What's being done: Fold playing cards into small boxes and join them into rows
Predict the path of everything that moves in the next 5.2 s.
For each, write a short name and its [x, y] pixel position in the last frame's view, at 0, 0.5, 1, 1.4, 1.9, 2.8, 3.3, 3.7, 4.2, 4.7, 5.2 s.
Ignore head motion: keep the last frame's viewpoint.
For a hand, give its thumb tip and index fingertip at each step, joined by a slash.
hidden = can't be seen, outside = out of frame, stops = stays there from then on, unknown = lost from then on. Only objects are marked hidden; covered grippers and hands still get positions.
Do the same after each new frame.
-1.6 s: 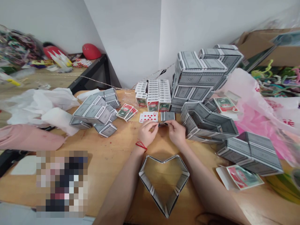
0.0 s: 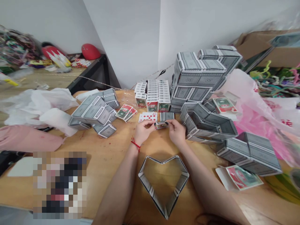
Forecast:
folded playing cards with a colorful face: [161, 125] [158, 119] [161, 127] [160, 125] [159, 125] [162, 124] [163, 124] [162, 124] [162, 124] [160, 122] [157, 122]
left hand: [154, 125]/[156, 124] [154, 121]/[154, 120] [157, 124]/[160, 122] [156, 125]/[158, 124] [155, 124]/[157, 124] [160, 126]/[161, 125] [158, 127]/[160, 126] [156, 127]/[160, 125] [156, 126]/[160, 123] [155, 122]/[153, 116] [150, 119]/[152, 117]
right hand: [169, 124]/[165, 123] [165, 122]/[164, 123] [164, 123]/[164, 121] [164, 125]/[162, 123] [163, 127]/[161, 125] [167, 125]/[163, 125] [169, 124]/[166, 124] [169, 124]/[166, 124] [169, 123]/[166, 123] [165, 122]/[165, 122] [162, 125]/[161, 125]

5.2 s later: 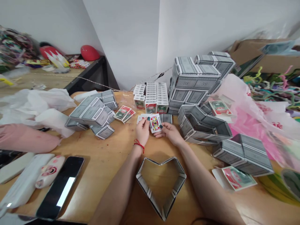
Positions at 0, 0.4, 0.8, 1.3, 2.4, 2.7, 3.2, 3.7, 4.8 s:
folded playing cards with a colorful face: [155, 123] [155, 124] [155, 124] [154, 124] [155, 125] [155, 125] [155, 125] [156, 125] [158, 130]
left hand: [148, 120]/[150, 118] [148, 121]/[150, 119] [148, 121]/[150, 119] [148, 121]/[150, 119] [148, 122]/[150, 120] [148, 122]/[151, 121] [148, 122]/[151, 123] [150, 123]/[153, 119] [152, 125]/[155, 124]

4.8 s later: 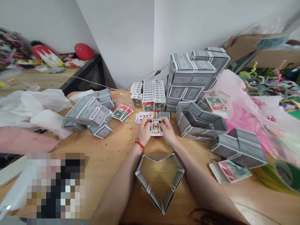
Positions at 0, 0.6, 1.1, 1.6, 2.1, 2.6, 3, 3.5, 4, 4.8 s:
left hand: [151, 123]/[153, 122] [150, 123]/[153, 124] [154, 123]/[157, 121] [150, 120]/[153, 121] [150, 121]/[151, 124] [154, 123]/[153, 126] [153, 122]/[152, 125] [151, 121]/[150, 127] [153, 123]/[153, 129] [152, 122]/[149, 129]
right hand: [160, 124]/[160, 122] [160, 125]/[160, 123] [163, 122]/[162, 121] [159, 123]/[160, 122] [159, 124]/[158, 122] [156, 124]/[157, 125] [156, 124]/[158, 126] [156, 126]/[157, 127] [155, 125]/[158, 131] [158, 130]/[153, 131]

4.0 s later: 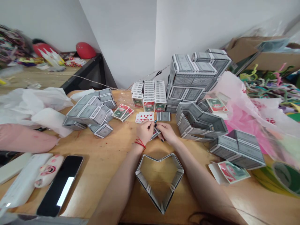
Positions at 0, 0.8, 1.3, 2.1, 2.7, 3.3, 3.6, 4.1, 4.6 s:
folded playing cards with a colorful face: [155, 131] [153, 131] [153, 130] [157, 124] [157, 123] [156, 123] [157, 121] [155, 120] [157, 121]
left hand: [154, 123]/[153, 129] [153, 122]/[150, 129] [152, 121]/[149, 128] [154, 123]/[155, 122] [149, 126]/[155, 120] [147, 126]/[153, 119] [153, 123]/[152, 117] [150, 120]/[147, 121] [152, 121]/[148, 122]
right hand: [156, 126]/[158, 131] [158, 130]/[154, 131] [156, 130]/[150, 128] [161, 122]/[159, 121] [162, 125]/[159, 124] [162, 125]/[158, 121] [164, 120]/[163, 121] [161, 121]/[161, 121] [162, 120]/[162, 119]

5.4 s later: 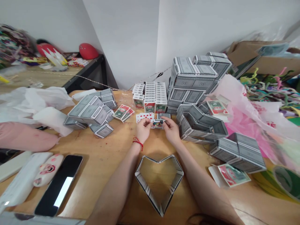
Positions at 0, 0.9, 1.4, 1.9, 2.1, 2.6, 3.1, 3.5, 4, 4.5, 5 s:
folded playing cards with a colorful face: [157, 124] [153, 128] [154, 124] [155, 126] [156, 126] [155, 127] [155, 129] stops
right hand: [163, 123]/[161, 118] [157, 127]/[155, 125] [158, 124]/[159, 121] [159, 124]/[158, 122] [159, 124]/[159, 122] [159, 125]/[159, 123] [158, 126]/[159, 124] [158, 124]/[158, 125] [157, 126]/[158, 128] [156, 126]/[157, 128] [155, 126]/[156, 129]

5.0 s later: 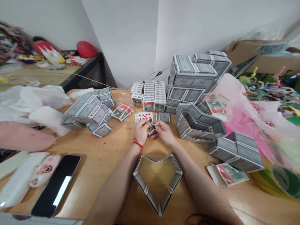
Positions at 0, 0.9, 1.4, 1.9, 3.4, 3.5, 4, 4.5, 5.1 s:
folded playing cards with a colorful face: [151, 129] [156, 130] [154, 129] [157, 124] stops
left hand: [150, 122]/[151, 126] [153, 123]/[154, 127] [151, 122]/[151, 128] [154, 123]/[154, 121] [154, 125]/[155, 125] [155, 125]/[155, 125] [156, 125]/[156, 125] [154, 126]/[159, 122] [155, 125]/[156, 124]
right hand: [154, 126]/[155, 128] [155, 126]/[153, 127] [155, 129]/[151, 128] [160, 124]/[157, 123] [161, 127]/[156, 123] [160, 128]/[156, 123] [159, 129]/[156, 122] [160, 127]/[159, 120] [159, 126]/[156, 122]

